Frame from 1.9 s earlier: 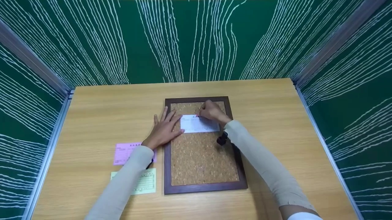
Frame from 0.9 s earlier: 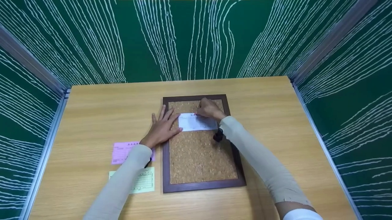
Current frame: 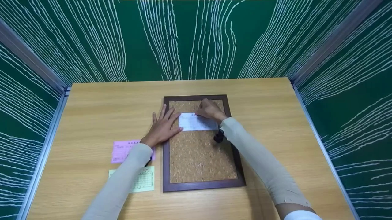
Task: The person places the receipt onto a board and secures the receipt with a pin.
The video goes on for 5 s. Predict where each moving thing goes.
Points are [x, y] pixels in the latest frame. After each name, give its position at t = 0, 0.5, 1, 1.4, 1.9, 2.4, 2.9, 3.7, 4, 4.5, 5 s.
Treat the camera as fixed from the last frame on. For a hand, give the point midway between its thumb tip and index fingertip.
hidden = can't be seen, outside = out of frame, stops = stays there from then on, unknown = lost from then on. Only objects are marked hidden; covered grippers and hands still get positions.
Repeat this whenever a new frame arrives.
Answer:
right hand: [204, 111] [206, 111] [204, 112] [204, 112] [203, 112] [203, 113] [203, 113] [212, 118] [217, 116] [225, 116] [230, 117]

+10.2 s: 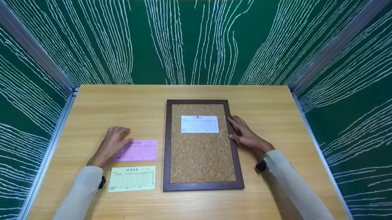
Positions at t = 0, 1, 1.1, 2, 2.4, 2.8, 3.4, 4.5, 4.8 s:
pink paper receipt: [136, 150] [136, 150] [136, 150] [136, 149] [137, 146] [136, 144] [134, 146] [137, 139] [138, 138]
left hand: [139, 133] [133, 137] [132, 138] [130, 142] [129, 142] [128, 142] [128, 138] [130, 132] [131, 131]

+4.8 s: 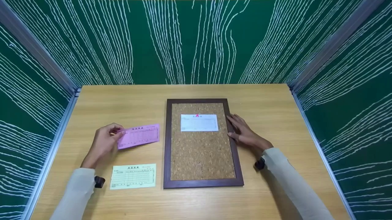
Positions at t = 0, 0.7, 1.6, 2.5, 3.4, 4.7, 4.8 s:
pink paper receipt: [138, 136] [140, 134] [144, 133] [152, 131] [161, 130] [176, 128] [178, 126]
left hand: [131, 130] [132, 128] [136, 127] [144, 125] [154, 124] [168, 122] [170, 121]
right hand: [236, 123] [232, 122] [212, 123] [194, 128] [192, 128] [203, 127] [205, 127]

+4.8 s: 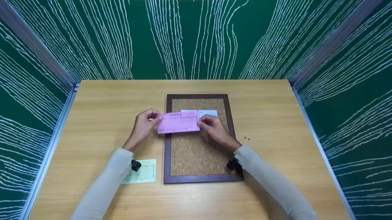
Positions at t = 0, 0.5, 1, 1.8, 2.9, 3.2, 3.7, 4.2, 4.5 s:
pink paper receipt: [178, 122] [187, 121] [194, 121] [201, 127] [202, 133] [201, 133] [201, 135] stops
left hand: [170, 116] [177, 115] [183, 115] [191, 120] [193, 125] [193, 126] stops
right hand: [206, 122] [214, 119] [222, 120] [227, 127] [228, 133] [228, 135] [228, 137] stops

